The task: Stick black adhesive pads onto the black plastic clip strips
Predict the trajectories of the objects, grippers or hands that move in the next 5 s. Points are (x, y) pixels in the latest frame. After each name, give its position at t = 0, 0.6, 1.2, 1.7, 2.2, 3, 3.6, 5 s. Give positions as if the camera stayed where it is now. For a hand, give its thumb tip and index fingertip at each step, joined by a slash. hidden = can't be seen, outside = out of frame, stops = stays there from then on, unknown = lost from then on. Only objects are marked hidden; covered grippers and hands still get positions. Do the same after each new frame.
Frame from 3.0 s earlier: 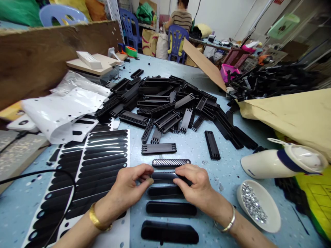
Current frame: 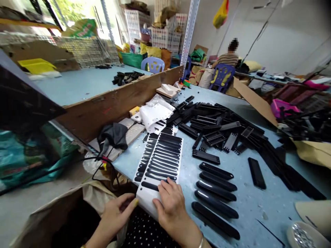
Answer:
white sheet of black adhesive pads: (162, 169) (167, 176) (165, 167) (164, 159) stops
black adhesive pad: (153, 187) (164, 200) (232, 174) (223, 193) (232, 183) (235, 179) (216, 165) (214, 165)
left hand: (140, 202)/(139, 202) (160, 200)/(160, 206) unknown
right hand: (159, 200)/(156, 188) (159, 202)/(155, 195) (226, 176)/(226, 168) (222, 201)/(222, 187) (244, 193)/(240, 186) (240, 186)/(238, 182) (226, 171)/(224, 166) (224, 171)/(222, 168)

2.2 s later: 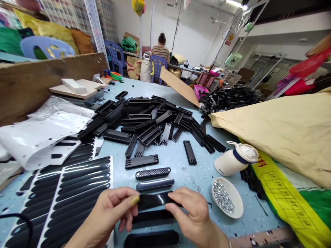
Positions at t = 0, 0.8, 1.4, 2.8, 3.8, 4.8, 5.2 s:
black adhesive pad: (157, 200) (167, 183) (150, 174) (148, 175) (150, 174) stops
left hand: (142, 195)/(140, 206) (134, 184)/(136, 183) (138, 177)/(141, 175) (137, 177)/(140, 172) (137, 178)/(143, 175) stops
right hand: (169, 205)/(164, 199) (173, 188)/(170, 185) (162, 175)/(159, 171) (160, 175)/(158, 173) (160, 175)/(158, 175) (159, 176)/(157, 174) (160, 177)/(158, 171)

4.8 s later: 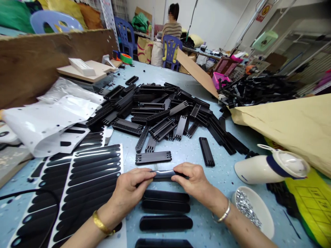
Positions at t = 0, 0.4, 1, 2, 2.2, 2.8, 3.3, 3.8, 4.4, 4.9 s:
black plastic clip strip: (163, 176) (165, 176) (167, 175) (167, 182) (167, 181) (168, 181) (170, 178) (168, 178) (174, 186) (171, 190)
black plastic clip strip: (165, 196) (165, 196) (165, 196) (165, 196) (165, 196) (165, 196) (165, 196) (165, 196) (165, 196) (171, 204)
black plastic clip strip: (165, 206) (165, 206) (165, 206) (165, 206) (165, 206) (165, 206) (165, 206) (165, 206) (165, 206) (171, 219)
black adhesive pad: (163, 174) (165, 174) (166, 173) (166, 176) (167, 175) (167, 176) (169, 177) (168, 176) (173, 182) (170, 186)
left hand: (150, 177)/(157, 175) (150, 177)/(157, 175) (150, 177)/(156, 174) (156, 177)/(157, 172) (156, 177)/(158, 171) (161, 178)/(160, 171) (168, 176)/(166, 176) (168, 176)/(164, 180) (170, 177)/(164, 186) (159, 200)/(170, 184)
right hand: (172, 176)/(170, 174) (174, 177)/(171, 171) (182, 173)/(177, 168) (181, 174)/(181, 175) (181, 175)/(181, 177) (188, 165)/(181, 171) (176, 172)/(175, 174) (171, 170)/(175, 181) (185, 178)/(178, 179) (174, 186)/(169, 185)

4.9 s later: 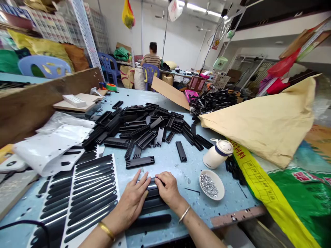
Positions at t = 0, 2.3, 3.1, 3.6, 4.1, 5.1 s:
black plastic clip strip: (153, 182) (149, 180) (147, 184) (161, 187) (170, 190) (156, 170)
black plastic clip strip: (153, 192) (146, 189) (151, 187) (165, 191) (172, 198) (156, 177)
black plastic clip strip: (154, 201) (145, 196) (151, 195) (164, 199) (169, 205) (147, 191)
black plastic clip strip: (153, 209) (141, 205) (154, 181) (172, 191) (195, 230) (169, 178)
black plastic clip strip: (151, 221) (158, 213) (149, 205) (161, 210) (158, 209) (151, 207)
left hand: (145, 192)/(152, 179) (145, 211)/(139, 211) (152, 181)/(153, 172) (161, 188)/(167, 180) (158, 208)/(172, 186) (156, 177)/(153, 174)
right hand: (155, 179)/(152, 180) (151, 209)/(150, 179) (158, 180)/(148, 178) (163, 192)/(163, 199) (181, 210)/(178, 207) (160, 213)/(159, 203)

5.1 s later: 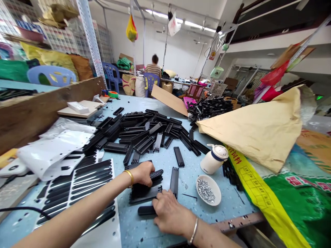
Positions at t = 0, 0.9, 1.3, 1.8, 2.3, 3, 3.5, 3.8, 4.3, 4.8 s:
black plastic clip strip: (154, 174) (142, 175) (150, 174) (144, 170) (144, 177) stops
black plastic clip strip: (154, 181) (143, 180) (148, 182) (144, 183) stops
black plastic clip strip: (148, 211) (156, 210) (156, 210) (156, 210) (156, 210) (156, 210) (156, 210) (156, 210) (157, 212) (149, 212)
left hand: (154, 181)/(152, 178) (130, 181)/(135, 181) (139, 188)/(144, 184) (138, 167)/(135, 176) (129, 182)/(136, 176) (130, 199)/(133, 197) (133, 199)/(130, 207) (129, 200)/(132, 188) (143, 206)/(144, 212) (131, 220)/(133, 209)
right hand: (157, 217)/(157, 208) (152, 181)/(153, 178) (158, 173)/(159, 178) (152, 173)/(148, 176) (156, 175)/(155, 172) (161, 190)/(163, 192) (161, 189)/(161, 189) (162, 193)/(159, 185) (173, 201)/(181, 219) (167, 212)/(164, 204)

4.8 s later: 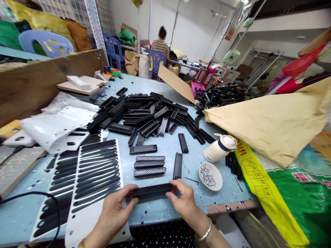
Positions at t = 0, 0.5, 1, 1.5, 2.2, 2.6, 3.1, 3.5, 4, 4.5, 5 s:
black plastic clip strip: (150, 158) (150, 158) (150, 158) (150, 158) (151, 162) (157, 170) (157, 174) stops
black plastic clip strip: (149, 165) (149, 165) (149, 165) (149, 165) (152, 167) (157, 176) (157, 180) stops
black plastic clip strip: (149, 172) (149, 172) (149, 172) (149, 172) (152, 173) (157, 182) (157, 187) stops
black plastic clip strip: (178, 167) (178, 166) (181, 178) (151, 190) (152, 184) (158, 195) (156, 203) stops
black plastic clip strip: (153, 191) (150, 178) (150, 178) (150, 178) (152, 178) (157, 188) (156, 195) stops
white sheet of black adhesive pads: (96, 181) (96, 181) (96, 181) (96, 181) (96, 181) (96, 181) (96, 195) (105, 217) (105, 210) (101, 221) (99, 216)
black adhesive pad: hidden hidden hidden hidden hidden hidden (81, 214) outside (99, 239) (128, 196) (146, 219)
black plastic clip strip: (143, 149) (143, 149) (143, 149) (143, 149) (147, 152) stops
left hand: (136, 196)/(138, 186) (134, 187)/(133, 182) (143, 191)/(146, 177) (135, 192)/(137, 187) (141, 162)/(142, 156) (143, 174)/(145, 166) (51, 247)/outside outside (85, 247)/(95, 238) outside/(86, 247) (136, 228)/(135, 231)
right hand: (169, 192)/(167, 185) (174, 175)/(179, 169) (187, 185)/(180, 179) (166, 194)/(163, 184) (164, 156)/(158, 161) (173, 166)/(167, 165) (91, 231)/(82, 225) outside (93, 242)/(88, 235) (124, 200)/(126, 188) (145, 223)/(140, 215)

